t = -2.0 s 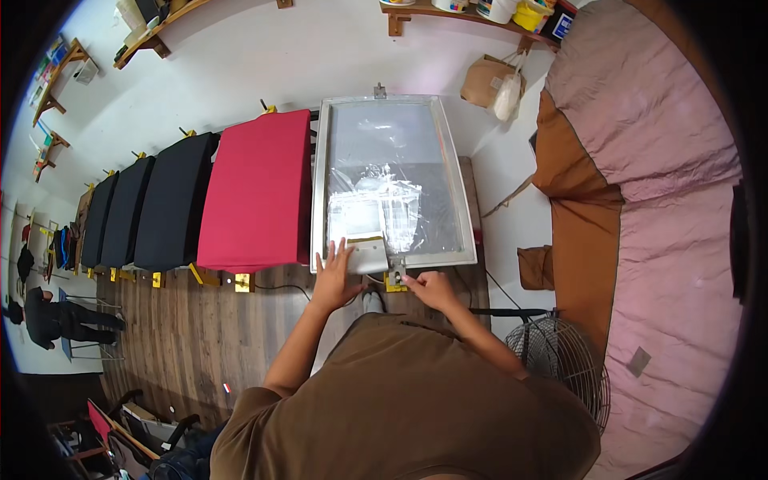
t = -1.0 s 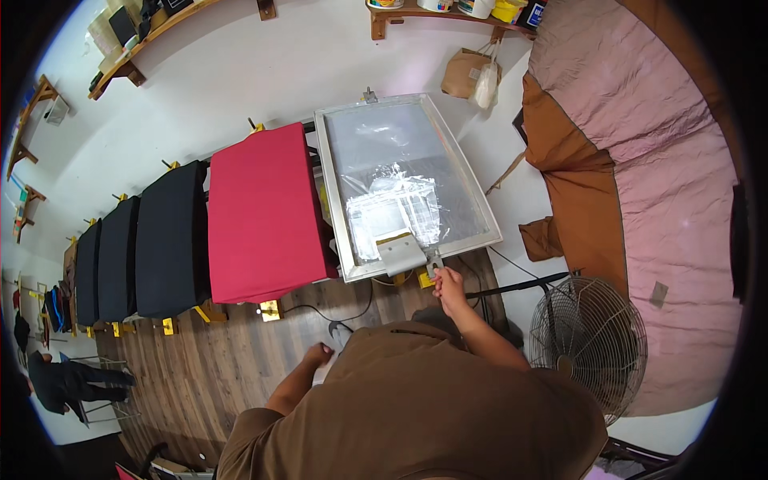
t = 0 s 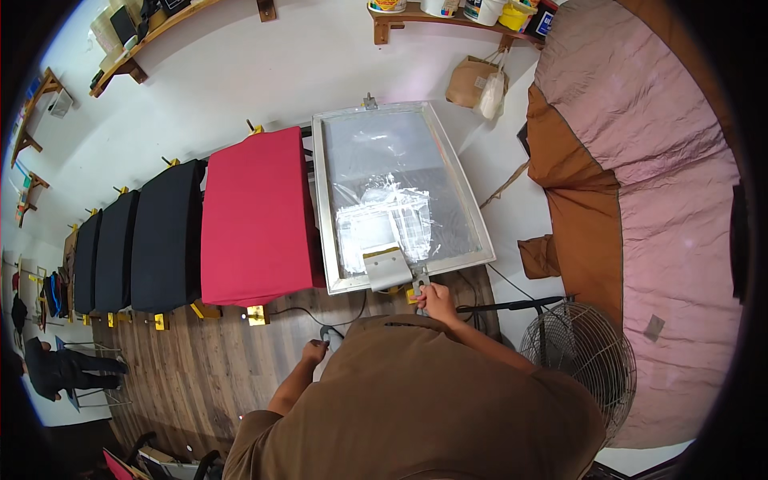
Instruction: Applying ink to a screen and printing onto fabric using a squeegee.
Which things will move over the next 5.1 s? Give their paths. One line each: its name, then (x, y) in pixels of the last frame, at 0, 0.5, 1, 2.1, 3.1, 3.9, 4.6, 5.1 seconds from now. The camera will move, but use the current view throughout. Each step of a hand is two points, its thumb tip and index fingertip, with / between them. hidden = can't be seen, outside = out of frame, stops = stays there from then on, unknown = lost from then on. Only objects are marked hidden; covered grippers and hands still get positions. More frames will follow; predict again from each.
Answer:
left hand: (329, 341)/(325, 347) (337, 350)/(331, 353) (341, 347)/(335, 351) (340, 346)/(335, 349) (343, 350)/(335, 351) stops

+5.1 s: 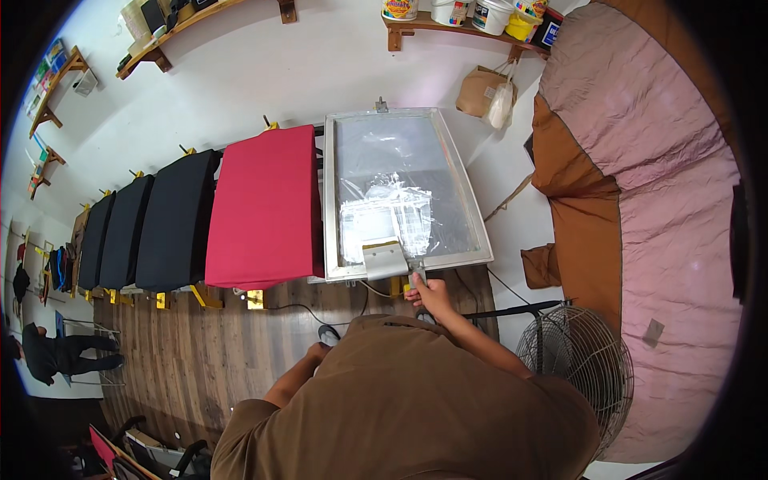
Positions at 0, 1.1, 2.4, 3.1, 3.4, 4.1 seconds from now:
metal squeegee with yellow blade: (384, 259) (384, 259) (377, 238) (372, 227) (371, 234) (376, 210)
left hand: (339, 347)/(329, 351) (336, 343)/(331, 347) (306, 338)/(303, 348) (374, 240)/(365, 210) (366, 243)/(367, 221) (372, 217)/(365, 183)
right hand: (415, 275)/(409, 290) (415, 280)/(432, 279) (388, 242)/(384, 230) (385, 238)/(381, 231) (385, 239)/(384, 234) (383, 222)/(385, 212)

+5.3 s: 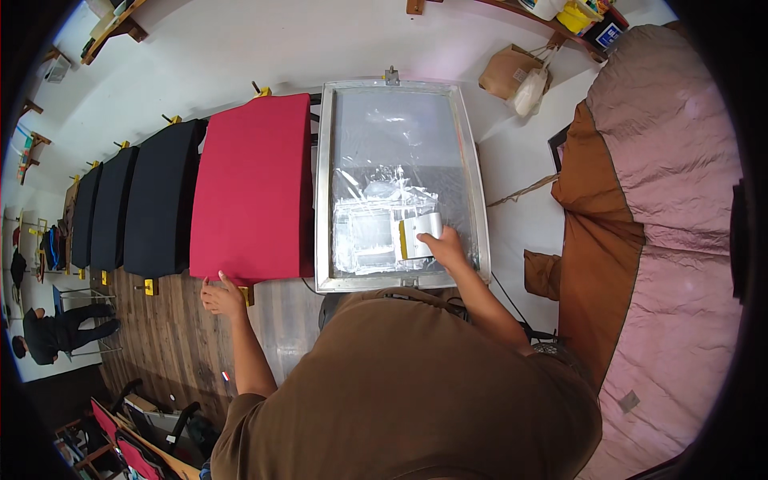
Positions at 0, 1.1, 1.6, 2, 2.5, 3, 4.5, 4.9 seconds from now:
metal squeegee with yellow blade: (419, 236) (420, 238) (424, 234) (430, 220) (383, 223) (370, 215) (365, 205) (366, 204)
left hand: (221, 270)/(205, 279) (222, 271)/(209, 278) (224, 271)/(211, 277) (223, 273)/(211, 278) (225, 274)/(212, 278) (224, 275)/(212, 277) (365, 218)/(358, 200) (363, 214)/(354, 203)
right hand: (420, 235)/(423, 232) (419, 236)/(426, 235) (425, 233)/(427, 228) (433, 218)/(431, 214) (385, 224)/(391, 213) (377, 223)/(377, 212) (378, 211)/(375, 203) (380, 209)/(377, 204)

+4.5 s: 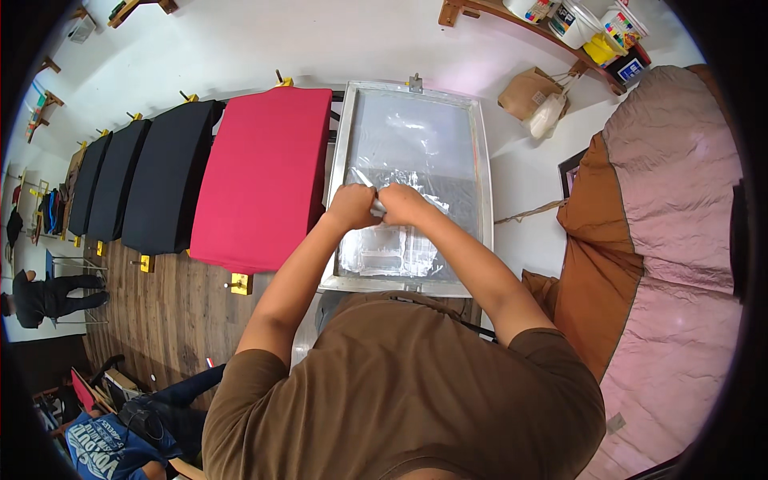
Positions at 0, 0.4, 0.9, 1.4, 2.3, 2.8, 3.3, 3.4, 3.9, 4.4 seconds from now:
metal squeegee with yellow blade: (377, 208) (378, 207) (379, 208) (380, 243) (379, 233) (383, 227) (382, 232) (382, 244) (382, 219) (379, 251)
left hand: (376, 221)/(371, 202) (374, 217)/(366, 205) (378, 217)/(368, 206) (372, 242)/(370, 237) (371, 230)/(369, 226) (378, 230)/(371, 226) (376, 235)/(371, 229) (376, 247)/(371, 241) (381, 232)/(374, 219) (372, 248)/(370, 244)
right hand: (390, 215)/(387, 207) (391, 214)/(389, 208) (390, 214)/(388, 208) (393, 247)/(391, 245) (390, 234)/(388, 229) (395, 234)/(393, 229) (394, 240)/(393, 236) (393, 251)/(394, 247) (394, 228)/(394, 223) (391, 253)/(390, 247)

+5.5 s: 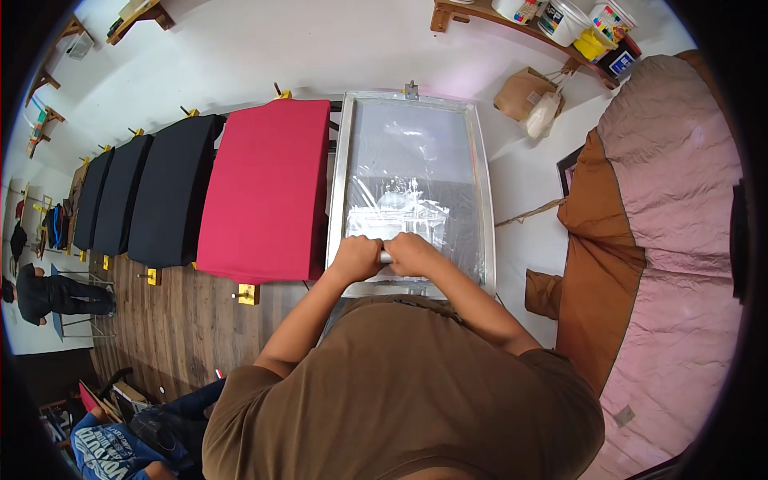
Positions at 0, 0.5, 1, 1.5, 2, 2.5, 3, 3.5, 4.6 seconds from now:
metal squeegee with yellow blade: (385, 257) (382, 219) (383, 265) (386, 270) (388, 274) (394, 270) stops
left hand: (380, 259)/(373, 253) (380, 230)/(373, 220) (375, 262)/(373, 260) (379, 284)/(378, 266) (351, 299)/(344, 269) (247, 268)/(246, 283) (247, 265)/(247, 286) (249, 268)/(248, 285) (251, 272)/(251, 284)
right hand: (397, 262)/(396, 257) (393, 228)/(391, 223) (393, 265)/(392, 258) (394, 286)/(393, 268) (395, 297)/(404, 272) (418, 299)/(410, 309) (425, 301)/(416, 307) stops

